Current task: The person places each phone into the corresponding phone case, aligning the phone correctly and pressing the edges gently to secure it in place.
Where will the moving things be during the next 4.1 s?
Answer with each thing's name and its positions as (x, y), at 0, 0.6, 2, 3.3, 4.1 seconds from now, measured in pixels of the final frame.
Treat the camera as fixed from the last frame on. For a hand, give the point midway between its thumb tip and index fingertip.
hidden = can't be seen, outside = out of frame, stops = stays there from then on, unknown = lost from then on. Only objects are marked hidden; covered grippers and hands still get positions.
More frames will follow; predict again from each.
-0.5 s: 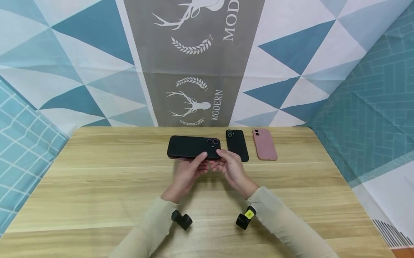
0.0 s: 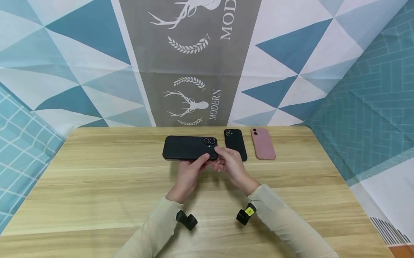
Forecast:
phone in a black case: (190, 148) (189, 149) (196, 146) (209, 146) (209, 144)
left hand: (203, 154) (205, 156) (185, 153) (186, 155) (191, 161)
right hand: (211, 152) (208, 153) (216, 149) (205, 155) (197, 158)

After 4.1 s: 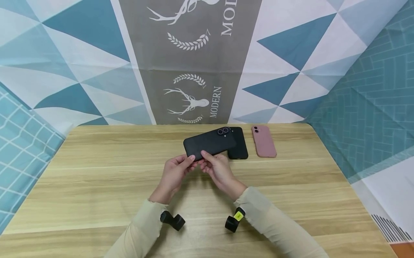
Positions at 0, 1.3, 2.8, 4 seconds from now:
phone in a black case: (210, 143) (205, 151) (204, 145) (203, 143)
left hand: (191, 159) (190, 161) (192, 153) (191, 150)
right hand: (197, 157) (210, 154) (209, 148) (207, 146)

